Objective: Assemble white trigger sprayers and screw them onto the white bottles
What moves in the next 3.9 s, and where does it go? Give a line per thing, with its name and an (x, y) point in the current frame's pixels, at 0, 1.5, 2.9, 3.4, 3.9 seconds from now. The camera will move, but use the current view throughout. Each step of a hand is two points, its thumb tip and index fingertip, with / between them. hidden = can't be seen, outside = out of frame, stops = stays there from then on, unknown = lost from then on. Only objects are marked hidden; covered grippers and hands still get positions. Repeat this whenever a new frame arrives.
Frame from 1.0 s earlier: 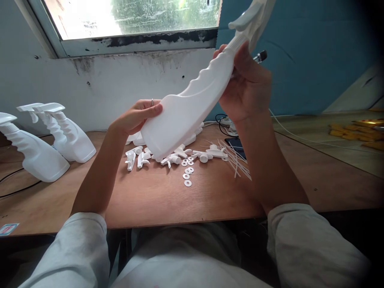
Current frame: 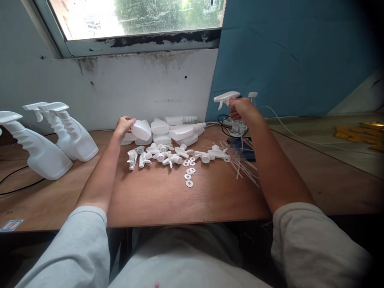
white plastic bottle: (44, 155) (44, 155) (44, 155) (82, 135) (118, 115)
white trigger sprayer head: (227, 98) (161, 135) (166, 173) stops
white trigger sprayer head: (8, 118) (8, 118) (8, 118) (46, 71) (80, 27)
small clear-handled screwdriver: hidden (253, 110) hidden hidden (218, 105)
left hand: (136, 121)/(132, 120) (165, 138)/(164, 138) unknown
right hand: (225, 96)/(229, 106) (227, 112)/(248, 124) unknown

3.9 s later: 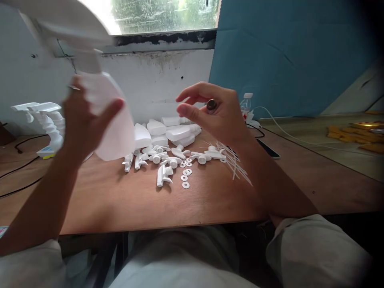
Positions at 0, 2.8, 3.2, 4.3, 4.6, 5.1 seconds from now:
white plastic bottle: (141, 136) (141, 136) (141, 136) (122, 142) (111, 151) (111, 151)
white plastic bottle: (109, 116) (139, 123) (142, 123) (139, 125) (132, 129) (131, 130)
white trigger sprayer head: (69, 24) (296, 29) (246, 68) (223, 129) (222, 130) (220, 129)
small clear-handled screwdriver: (211, 106) (271, 75) (257, 84) hidden hidden hidden
thin white dip tube: hidden (230, 101) (241, 117) (253, 162) (252, 162) (248, 163)
left hand: (141, 110)/(115, 89) (141, 111)/(137, 113) (147, 129)/(148, 116) (131, 130)/(129, 123) (131, 128)/(130, 122) (127, 129)/(126, 125)
right hand: (174, 110)/(182, 107) (273, 47)/(251, 60) (241, 78)/(239, 81) (229, 131)/(233, 132) (230, 129)/(235, 131) (225, 131)/(234, 134)

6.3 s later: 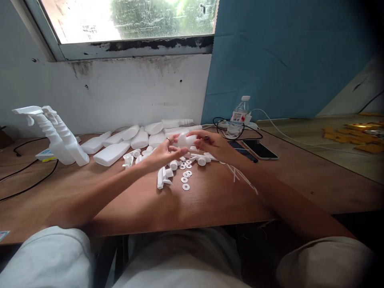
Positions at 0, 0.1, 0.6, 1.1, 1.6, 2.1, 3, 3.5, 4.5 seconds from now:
white trigger sprayer head: (185, 142) (178, 152) (167, 171) (169, 174) (168, 175) (170, 176) (167, 174) (158, 160) (149, 174)
small clear-handled screwdriver: (207, 141) (200, 148) (212, 145) (210, 185) (206, 163) (211, 192) (203, 161) stops
white ring washer: hidden hidden hidden hidden hidden hidden (173, 169) (178, 182) (178, 182)
left hand: (188, 148)/(185, 137) (187, 158)/(183, 158) (164, 160)/(172, 174) (171, 163)/(174, 182) (170, 164)/(172, 180) (173, 165)/(173, 182) (169, 161)/(169, 179) (167, 163)/(158, 161) unknown
right hand: (194, 142)/(188, 138) (186, 151)/(179, 148) (215, 135)/(206, 145) (197, 177)/(192, 182) (196, 162)/(194, 167) (194, 182)/(195, 190) (196, 158)/(193, 162) (193, 158)/(193, 163) (192, 160)/(192, 165)

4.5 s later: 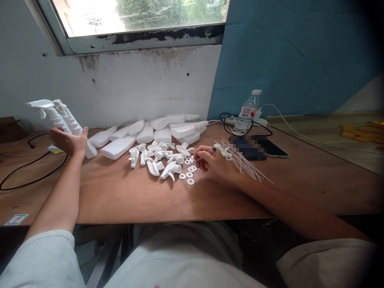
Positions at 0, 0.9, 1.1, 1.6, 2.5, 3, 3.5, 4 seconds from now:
white plastic bottle: hidden (149, 88) (157, 99) (168, 110) hidden hidden (177, 124) (177, 124)
white trigger sprayer head: hidden (192, 141) (197, 138) (262, 74) (236, 95) (200, 106) (307, 57) (221, 86)
small clear-handled screwdriver: (207, 154) (194, 121) (197, 121) (263, 78) (236, 90) (207, 108) (332, 49) (245, 76)
thin white dip tube: hidden hidden hidden (227, 76) (196, 82) (153, 118) (210, 125) hidden
right hand: (198, 155)/(197, 159) (184, 129)/(182, 133) (184, 136)/(188, 131) (247, 81)/(257, 70) (223, 105)/(226, 91) (198, 113)/(192, 106) (294, 56)/(308, 44) (221, 90)/(218, 79)

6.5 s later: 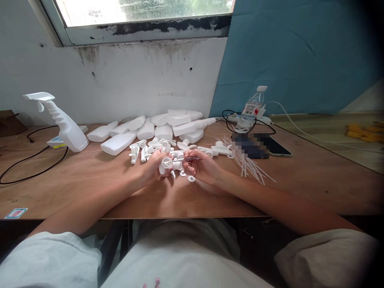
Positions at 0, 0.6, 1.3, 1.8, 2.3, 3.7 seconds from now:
white plastic bottle: (71, 133) (71, 133) (71, 133) (71, 133) (69, 128) (165, 52)
white trigger sprayer head: (168, 165) (167, 156) (171, 156) (161, 148) (166, 155) (166, 155)
white trigger sprayer head: (40, 98) (40, 98) (40, 98) (40, 98) (40, 99) (202, 133)
small clear-handled screwdriver: (192, 159) (191, 163) (216, 165) (212, 161) (207, 166) (212, 107)
left hand: (174, 156)/(169, 159) (171, 154)/(164, 152) (178, 159)/(172, 152) (166, 148)/(163, 142) (78, 123)/(46, 119) (162, 76)/(161, 75)
right hand: (188, 155)/(187, 158) (190, 155)/(188, 162) (204, 161)/(205, 171) (204, 158)/(205, 167) (199, 163)/(198, 171) (200, 120)/(198, 122)

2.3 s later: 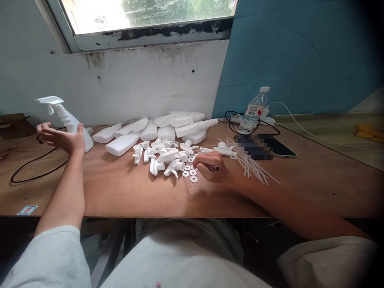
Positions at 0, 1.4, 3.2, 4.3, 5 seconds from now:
white plastic bottle: (77, 130) (169, 56) (149, 119) (146, 115) (146, 115)
white trigger sprayer head: (51, 102) (205, 131) (247, 82) (190, 112) (183, 96)
small clear-handled screwdriver: (209, 166) (213, 108) (263, 72) (212, 101) (208, 112)
thin white dip tube: hidden hidden (251, 22) (205, 40) (289, 47)
left hand: (85, 125)/(56, 121) (165, 80)/(164, 78) (150, 108)/(145, 104) (192, 124)/(186, 118) (202, 127)/(197, 111)
right hand: (201, 163)/(201, 172) (201, 121)/(200, 123) (236, 81)/(245, 73) (187, 105)/(192, 109) (186, 109)/(195, 115)

